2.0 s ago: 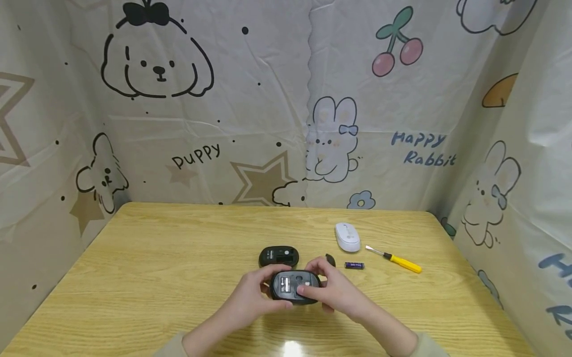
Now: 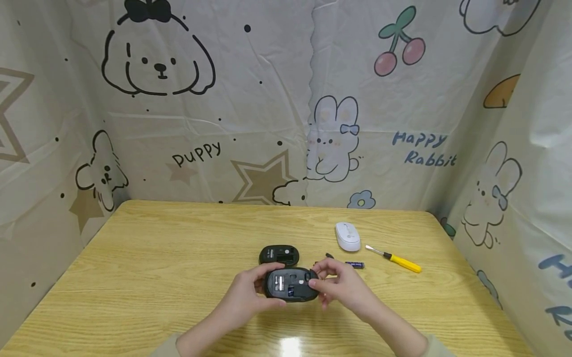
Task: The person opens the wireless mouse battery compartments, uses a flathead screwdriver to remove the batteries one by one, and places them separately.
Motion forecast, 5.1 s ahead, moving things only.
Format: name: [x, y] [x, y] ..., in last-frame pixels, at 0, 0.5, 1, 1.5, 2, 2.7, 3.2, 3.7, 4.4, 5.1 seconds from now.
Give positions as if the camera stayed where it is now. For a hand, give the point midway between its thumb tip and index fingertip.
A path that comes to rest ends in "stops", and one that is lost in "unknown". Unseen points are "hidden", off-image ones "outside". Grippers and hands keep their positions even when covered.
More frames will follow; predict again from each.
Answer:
black wireless mouse: [291, 285] [289, 284] [285, 283] [278, 281] [273, 282] [274, 283] [274, 282] [274, 282] [272, 278] [270, 276]
black battery cover: [312, 290] [315, 289] [324, 285] [327, 285] [329, 291] [331, 294] stops
purple AA battery: [292, 293] [291, 292] [292, 289] [286, 288] [281, 288] [281, 289] [281, 289] [281, 288] [279, 284] [277, 281]
left hand: [286, 282] [284, 279] [280, 279] [272, 278] [267, 277] [269, 279] [269, 278] [269, 278] [267, 275] [265, 274]
right hand: [309, 276] [313, 275] [323, 269] [327, 269] [326, 275] [327, 279] [328, 281] [328, 281] [332, 274] [351, 254]

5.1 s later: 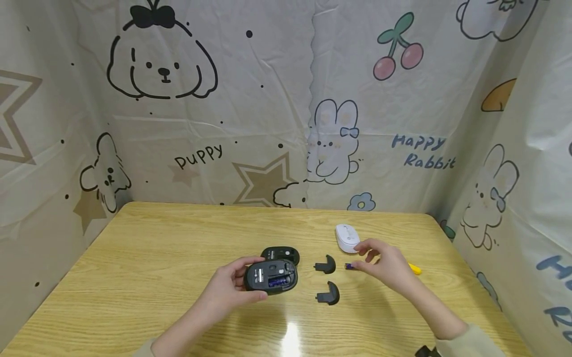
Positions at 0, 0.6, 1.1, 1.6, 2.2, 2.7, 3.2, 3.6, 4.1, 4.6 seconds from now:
yellow-handled flathead screwdriver: [413, 268] [413, 268] [413, 268] [413, 268] [396, 261] [396, 261] [398, 259] [399, 250] [400, 239] [399, 232]
right hand: [351, 255] [369, 246] [380, 248] [385, 252] [388, 258] [390, 261] [391, 257] [392, 250] [393, 238] [392, 231]

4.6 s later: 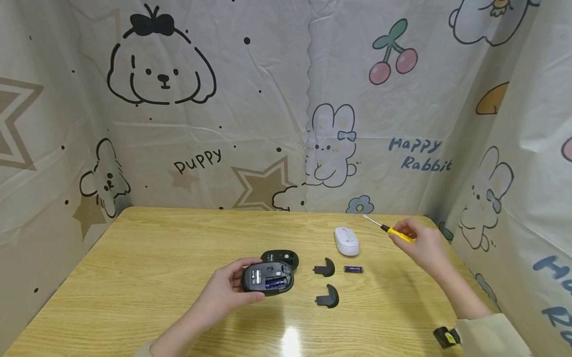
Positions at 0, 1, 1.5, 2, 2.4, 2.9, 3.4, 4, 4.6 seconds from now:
black wireless mouse: [267, 279] [272, 274] [273, 270] stops
yellow-handled flathead screwdriver: [392, 231] [382, 228] [369, 237] [351, 255] [345, 263] [338, 270] [331, 271] [327, 273] [320, 277]
purple AA battery: [274, 284] [281, 278] [283, 274] stops
left hand: [263, 276] [267, 271] [270, 267] [272, 267] stops
right hand: [390, 233] [380, 227] [368, 239] [350, 256] [344, 264] [336, 271] [330, 272] [324, 277] [319, 278]

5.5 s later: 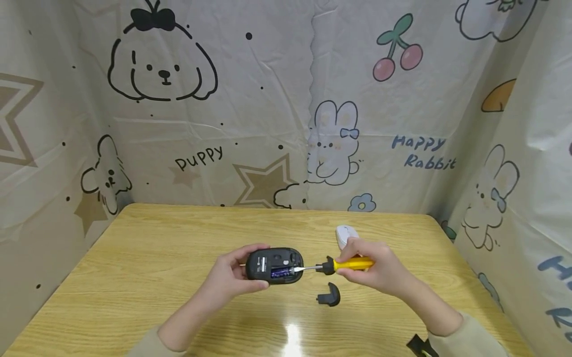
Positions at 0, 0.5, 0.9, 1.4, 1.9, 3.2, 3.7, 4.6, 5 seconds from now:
black wireless mouse: [273, 267] [286, 269] [283, 267] [282, 271] [279, 272] [275, 270] stops
yellow-handled flathead screwdriver: [338, 265] [331, 262] [330, 257] [346, 250] [364, 248] [392, 236] [396, 242] [394, 253] [395, 255]
right hand: [336, 265] [330, 265] [331, 262] [343, 252] [358, 244] [389, 235] [394, 240] [391, 250] [390, 253]

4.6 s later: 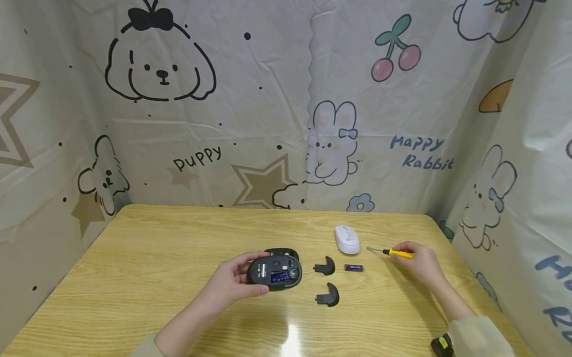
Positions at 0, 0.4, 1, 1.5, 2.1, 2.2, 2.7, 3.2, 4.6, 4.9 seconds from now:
black wireless mouse: [273, 272] [274, 272] [271, 271] [271, 270] [271, 270] [271, 270] [275, 271] [281, 272] [288, 274] [289, 274]
purple AA battery: [281, 277] [281, 277] [278, 276] [278, 274] [278, 274] [278, 274] [283, 275] [288, 276] [296, 278] [298, 278]
left hand: [269, 268] [269, 268] [267, 268] [266, 267] [267, 267] [267, 267] [270, 267] [276, 267] [283, 268] [284, 268]
right hand: [389, 250] [389, 253] [386, 253] [381, 242] [373, 234] [371, 235] [362, 235] [345, 243] [303, 274] [304, 274]

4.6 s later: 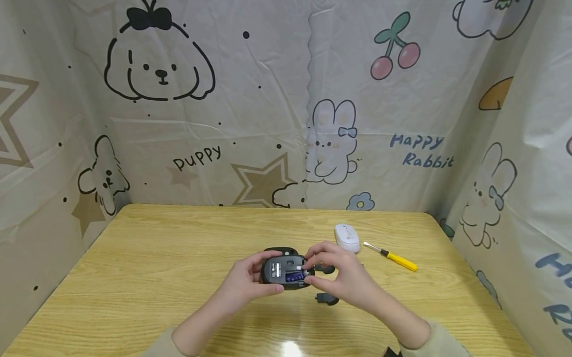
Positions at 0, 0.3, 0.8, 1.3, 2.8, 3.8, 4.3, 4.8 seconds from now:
black wireless mouse: [288, 273] [288, 273] [287, 271] [278, 271] [282, 289] stops
purple AA battery: [296, 277] [297, 277] [301, 273] [319, 267] [356, 284] [357, 291] stops
left hand: [283, 267] [283, 267] [282, 266] [273, 267] [280, 285] [275, 286] [269, 283] [266, 259]
right hand: [303, 273] [304, 273] [311, 269] [328, 264] [361, 278] [361, 288] [361, 285] [365, 265]

